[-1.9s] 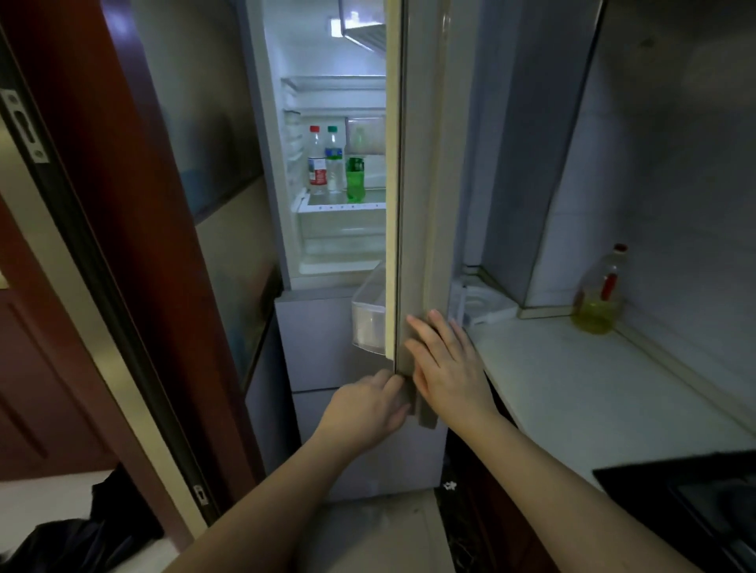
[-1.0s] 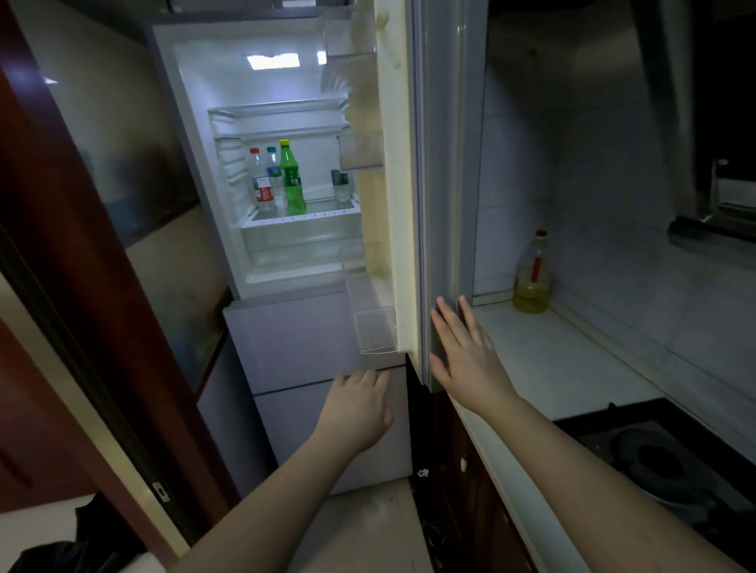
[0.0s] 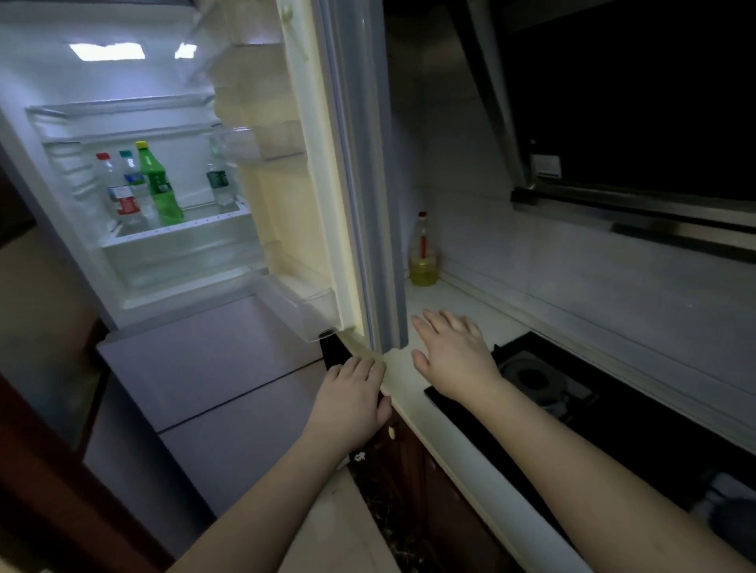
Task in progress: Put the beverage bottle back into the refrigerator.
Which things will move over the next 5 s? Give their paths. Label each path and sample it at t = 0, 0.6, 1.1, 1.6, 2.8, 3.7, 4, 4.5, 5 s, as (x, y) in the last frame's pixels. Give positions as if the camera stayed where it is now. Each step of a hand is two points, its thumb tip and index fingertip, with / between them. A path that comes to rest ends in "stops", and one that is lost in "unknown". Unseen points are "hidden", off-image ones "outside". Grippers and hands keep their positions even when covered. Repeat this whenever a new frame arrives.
left hand: (389, 398)/(377, 377) (567, 486)/(566, 430) outside unknown
right hand: (414, 345)/(415, 310) (607, 452)/(620, 402) outside unknown

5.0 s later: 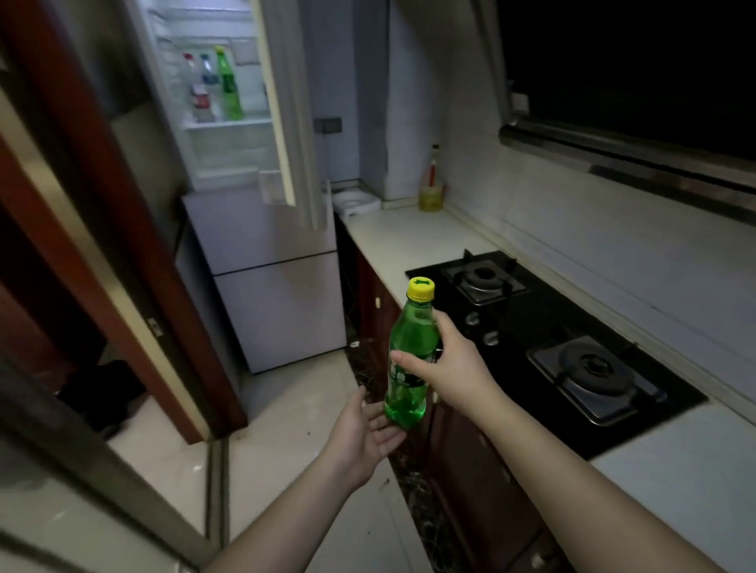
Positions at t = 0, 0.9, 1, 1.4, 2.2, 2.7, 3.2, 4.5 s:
upper refrigerator door: (289, 106) (289, 106) (289, 106) (289, 106) (289, 106) (270, 101) (282, 98) (340, 104)
green soda bottle with yellow cap: (411, 354) (310, 253) (306, 245) (277, 221) (200, 183) (192, 178) (209, 177) (239, 138)
left hand: (366, 388)/(391, 407) (277, 296)/(306, 310) (273, 288)/(301, 303) (250, 261)/(278, 276) (188, 221)/(216, 234) (184, 212)/(211, 227) (197, 208)/(224, 224) (219, 170)/(242, 184)
right hand: (391, 355)/(411, 314) (294, 248)/(304, 226) (291, 239)/(299, 219) (261, 215)/(270, 199) (183, 177)/(193, 164) (175, 171)/(187, 158) (193, 167)/(209, 157) (227, 127)/(240, 123)

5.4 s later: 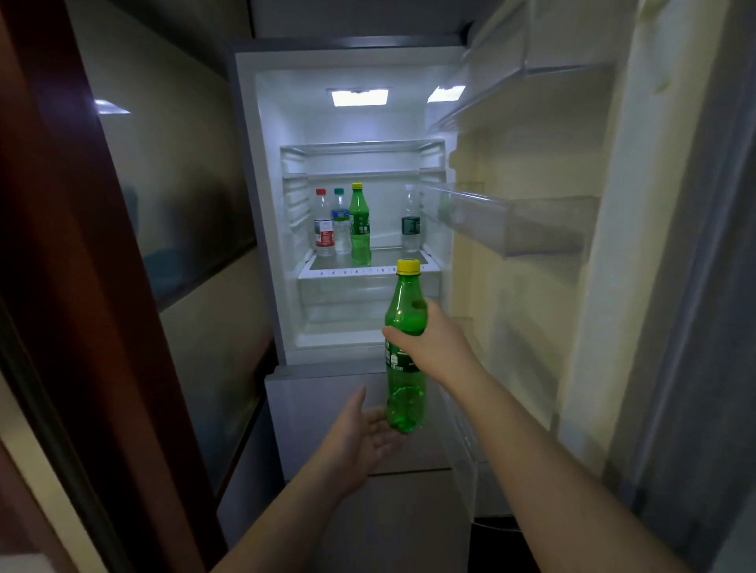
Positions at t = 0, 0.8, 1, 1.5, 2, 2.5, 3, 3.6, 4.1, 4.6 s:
green soda bottle with yellow cap: (405, 348) (375, 273) (372, 261) (380, 232) (380, 215) (385, 222) stops
left hand: (367, 389)/(404, 417) (350, 303)/(373, 327) (349, 290)/(369, 307) (357, 255)/(376, 270) (361, 232)/(375, 244) (372, 238)/(383, 247) (375, 234)/(382, 246) (370, 232)/(372, 243) (360, 238)/(363, 247) (360, 288)/(355, 283)
right hand: (382, 328)/(406, 306) (361, 257)/(378, 248) (357, 245)/(377, 235) (367, 216)/(387, 209) (370, 205)/(387, 197) (374, 214)/(389, 203) (374, 212)/(392, 204) (376, 217)/(398, 206) (383, 230)/(398, 230) (374, 274)/(383, 268)

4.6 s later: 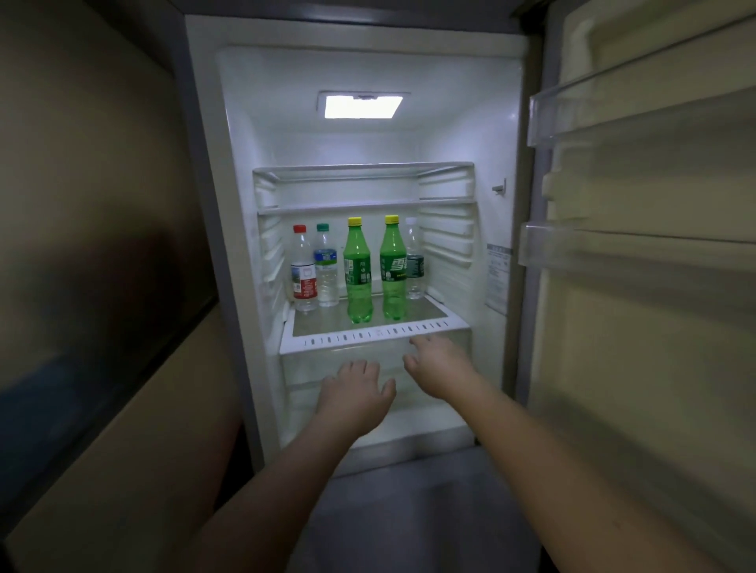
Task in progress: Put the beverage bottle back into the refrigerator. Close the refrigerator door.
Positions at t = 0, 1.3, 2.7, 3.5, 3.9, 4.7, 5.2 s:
upper refrigerator door: (644, 266) (644, 266) outside hidden outside (451, 280) (404, 261)
left hand: (390, 374)/(374, 361) outside unknown
right hand: (408, 351)/(414, 336) outside unknown

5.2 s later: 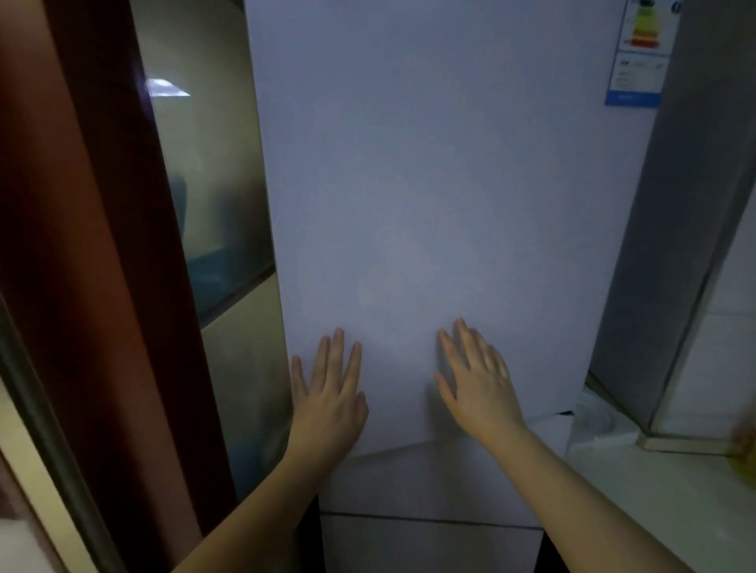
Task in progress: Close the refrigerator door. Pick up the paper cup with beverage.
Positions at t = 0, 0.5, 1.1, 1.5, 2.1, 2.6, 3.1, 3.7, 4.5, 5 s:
upper refrigerator door: (443, 213) (450, 217) (463, 219) (440, 217) (440, 217) (440, 217) (440, 217) hidden hidden hidden
left hand: (359, 396)/(350, 346) (365, 366)/(350, 326) (392, 354)/(377, 323) (401, 361)/(387, 328) (414, 439)/(403, 386) (609, 551)/(575, 460) unknown
right hand: (441, 380)/(447, 341) (431, 361)/(435, 323) (432, 361)/(437, 323) (437, 363)/(441, 331) (452, 435)/(466, 396) (654, 564)/(672, 509) unknown

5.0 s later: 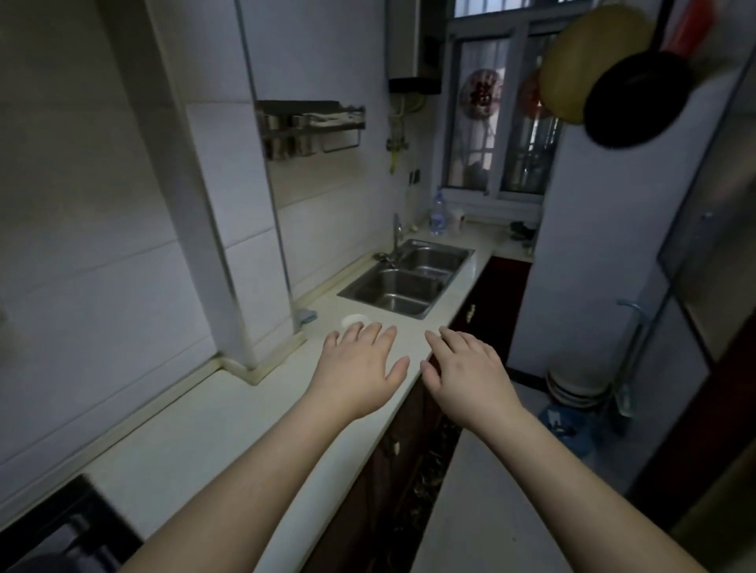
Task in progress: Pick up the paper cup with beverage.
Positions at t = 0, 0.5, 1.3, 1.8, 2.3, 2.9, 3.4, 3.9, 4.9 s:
red and white paper cup: (356, 324) (356, 324) (356, 324) (356, 324) (356, 324) (353, 326) (354, 329) (354, 328) (354, 306)
left hand: (407, 354)/(394, 321) (455, 320)/(442, 296) (420, 287)/(413, 271) (395, 292)/(381, 282) (364, 306)/(347, 304) (345, 345)/(334, 343) (346, 353)/(339, 352) (351, 352)/(346, 352) (347, 326)/(354, 329)
right hand: (421, 359)/(427, 324) (466, 324)/(470, 298) (430, 290)/(433, 277) (402, 289)/(399, 285) (368, 303)/(356, 291) (358, 337)/(339, 311) (357, 336)/(345, 318) (356, 335)/(346, 317) (357, 317)/(345, 287)

